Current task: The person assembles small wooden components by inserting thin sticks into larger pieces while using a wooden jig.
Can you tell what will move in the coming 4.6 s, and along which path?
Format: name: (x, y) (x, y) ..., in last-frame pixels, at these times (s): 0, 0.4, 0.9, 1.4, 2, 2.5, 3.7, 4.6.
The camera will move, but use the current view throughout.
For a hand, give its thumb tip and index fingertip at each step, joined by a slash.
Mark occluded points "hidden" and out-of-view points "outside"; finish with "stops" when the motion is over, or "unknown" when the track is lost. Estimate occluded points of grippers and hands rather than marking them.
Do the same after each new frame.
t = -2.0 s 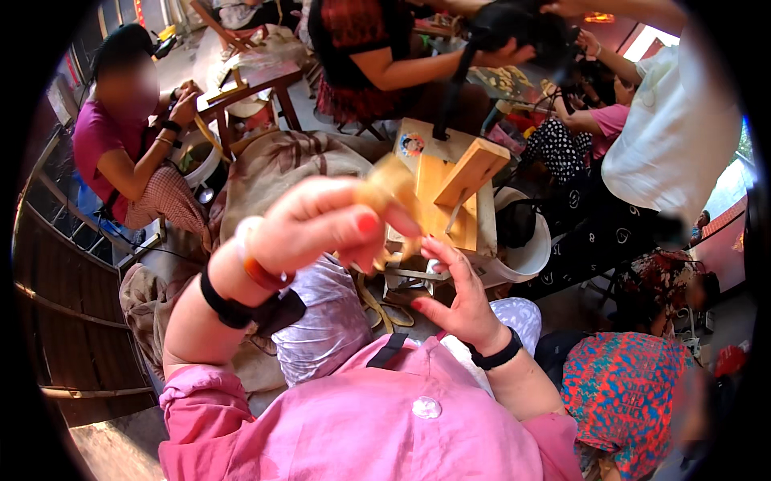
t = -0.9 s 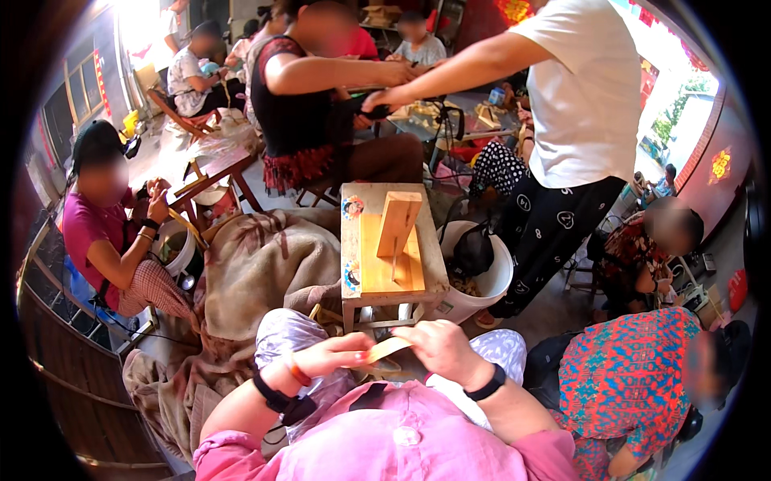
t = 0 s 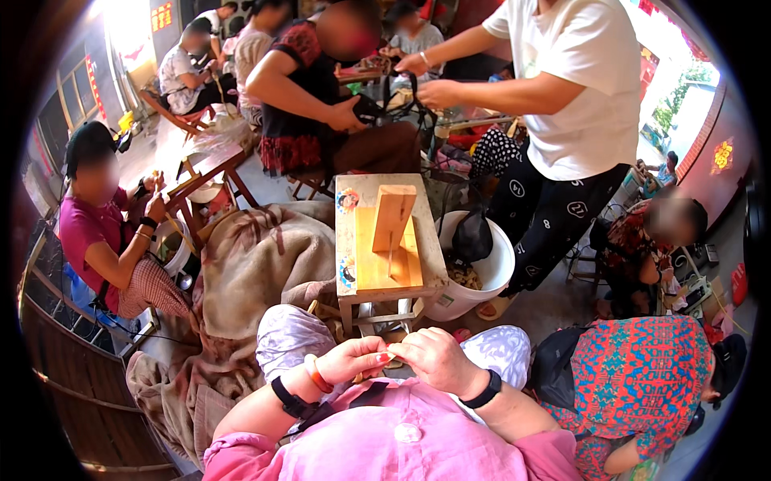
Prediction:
long pale yellow strip: (390, 356) (387, 328) (381, 340) (392, 347) (395, 353) (397, 370) (400, 336) (395, 334)
left hand: (384, 357)/(383, 363) (366, 336)/(380, 338) (378, 333)/(393, 325) (393, 354)/(406, 335) (393, 358)/(406, 339) (401, 370)/(404, 368) (398, 346)/(406, 336) (382, 313)/(384, 314)
right hand: (407, 357)/(397, 347) (421, 337)/(410, 321) (393, 380)/(390, 368) (394, 372)/(395, 363) (402, 359)/(401, 353) (405, 364)/(403, 357) (414, 343)/(415, 335) (420, 335)/(423, 342)

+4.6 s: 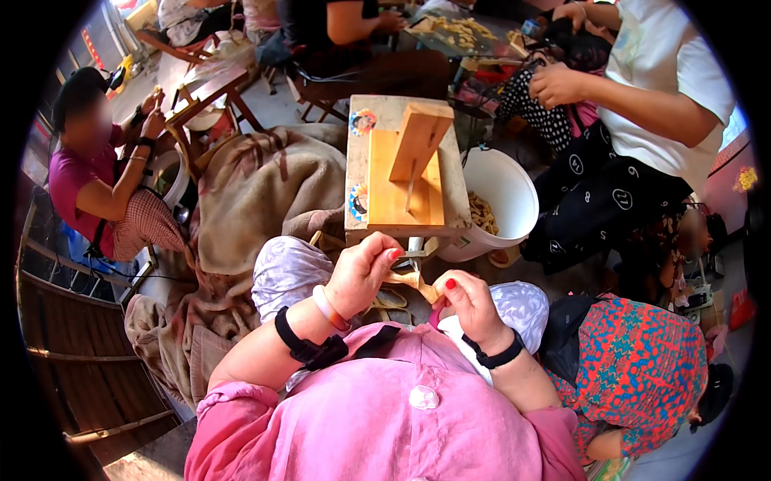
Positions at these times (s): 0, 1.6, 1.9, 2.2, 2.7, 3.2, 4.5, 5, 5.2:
long pale yellow strip: (410, 280) (410, 281) (403, 268) (406, 313) (420, 292) (408, 275) (403, 264) (404, 195) (376, 214)
left hand: (396, 254)/(399, 255) (413, 273)/(415, 280) (398, 271)/(408, 259) (406, 316)/(408, 307) (410, 298)/(419, 286) (405, 287)/(412, 273) (398, 238)/(402, 238) (391, 194)/(382, 203) (380, 204)/(379, 214)
right hand: (439, 285)/(440, 293) (425, 287)/(418, 271) (409, 312)/(400, 301) (412, 309)/(409, 300) (426, 275)/(417, 269) (425, 281)/(423, 274) (424, 274)/(430, 271) (428, 199)/(429, 194) (487, 201)/(490, 199)

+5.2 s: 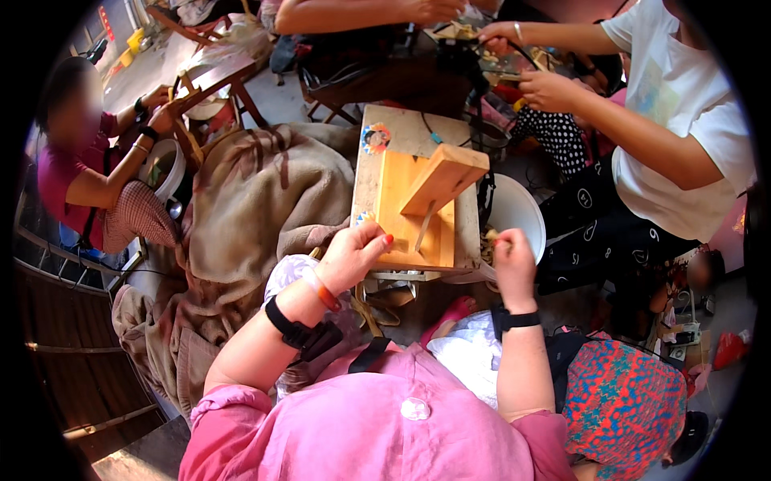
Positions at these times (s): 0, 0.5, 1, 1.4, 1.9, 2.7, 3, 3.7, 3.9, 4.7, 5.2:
long pale yellow strip: (383, 247) (403, 322) (399, 313) (405, 331) (420, 331) (402, 303) (406, 301) (405, 312) (413, 293) (426, 297) (431, 298)
left hand: (389, 237)/(386, 246) (413, 314)/(418, 318) (393, 313)/(409, 297) (407, 339)/(406, 335) (404, 333)/(417, 323) (398, 309)/(404, 299) (397, 298)/(408, 294) (410, 284)/(412, 283) (409, 276)/(408, 284) (417, 290)/(413, 299) (406, 300)/(408, 310)
right hand: (500, 239)/(503, 238) (425, 330)/(417, 316) (403, 351)/(394, 341) (411, 333)/(411, 327) (425, 309)/(415, 306) (409, 317)/(411, 300) (413, 308)/(412, 309) (418, 324)/(424, 321) (433, 298)/(437, 292) (455, 300)/(454, 268) (472, 299)/(468, 279)

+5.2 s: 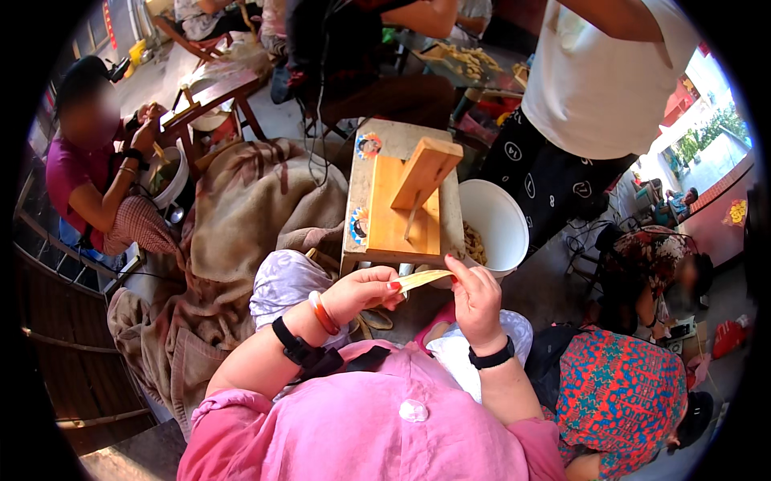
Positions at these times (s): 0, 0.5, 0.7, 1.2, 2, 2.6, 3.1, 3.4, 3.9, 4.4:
long pale yellow strip: (419, 279) (414, 298) (403, 316) (414, 308) (407, 294) (403, 287) (396, 292) (402, 253) (392, 234) (397, 300)
left hand: (396, 281)/(399, 292) (406, 314)/(424, 291) (400, 319)/(411, 311) (408, 311)/(416, 299) (403, 304)/(406, 302) (398, 279)/(403, 283) (404, 268)/(403, 269) (388, 242)/(382, 255) (383, 231)/(379, 235) (400, 292)/(400, 299)
right hand: (457, 281)/(452, 259) (405, 329)/(401, 320) (403, 323)/(402, 314) (422, 292)/(419, 291) (423, 295)/(425, 288) (410, 294)/(418, 295) (409, 301)/(416, 297) (432, 256)/(433, 251) (486, 231)/(492, 213) (416, 304)/(408, 290)

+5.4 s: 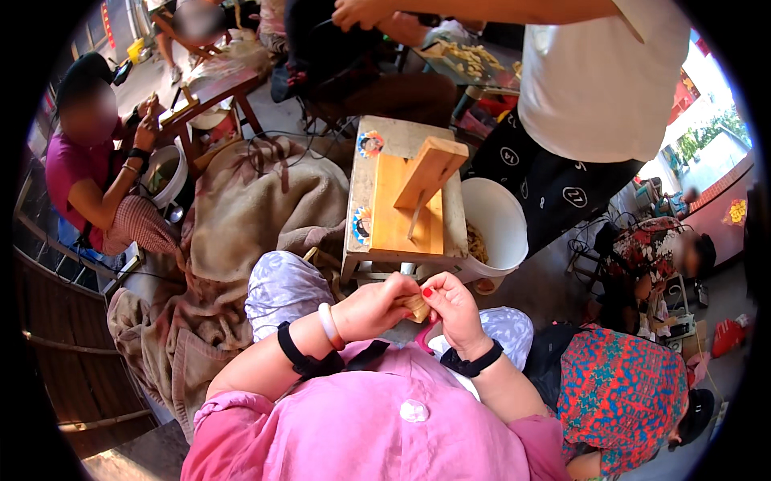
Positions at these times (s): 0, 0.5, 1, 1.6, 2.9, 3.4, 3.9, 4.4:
long pale yellow strip: (417, 308) (413, 290) (399, 293) (409, 280) (407, 274) (405, 305) (421, 309) (418, 295)
left hand: (410, 310)/(417, 290) (411, 297)/(413, 289) (395, 267)/(401, 268) (407, 263)/(412, 266) (379, 272)/(385, 279) (402, 314)/(408, 304) (407, 309)/(418, 298) (413, 299)/(418, 294)
right hand: (428, 290)/(424, 288) (426, 291)/(429, 279) (410, 302)/(418, 305) (425, 285)/(432, 279) (438, 280)/(432, 264) (411, 310)/(410, 305) (425, 287)/(418, 287) (427, 300)/(430, 287)

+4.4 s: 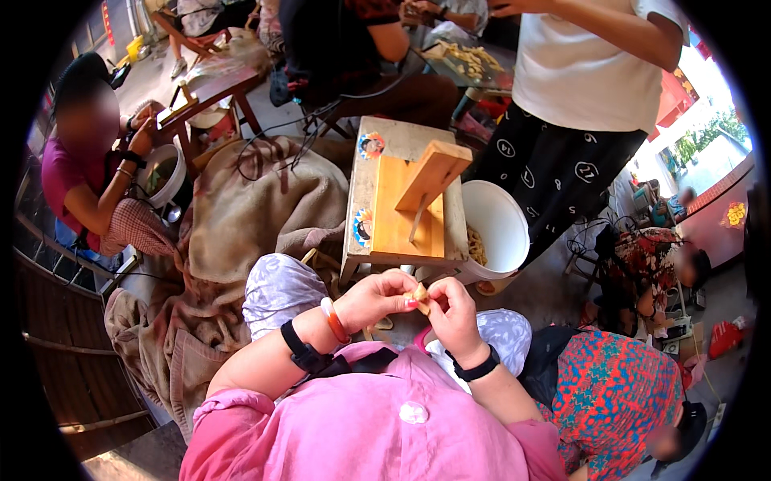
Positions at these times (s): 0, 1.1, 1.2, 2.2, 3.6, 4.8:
long pale yellow strip: (418, 296) (405, 287) (406, 282) (409, 274) (424, 309) (405, 286)
left hand: (413, 300)/(418, 295) (403, 264)/(409, 261) (403, 264)/(409, 263) (411, 270)/(417, 274) (407, 313)/(419, 303) (399, 281)/(407, 284)
right hand: (426, 301)/(429, 288) (423, 295)/(428, 288) (425, 290)/(429, 284) (427, 282)/(421, 269) (426, 291)/(420, 287) (417, 294)/(421, 296)

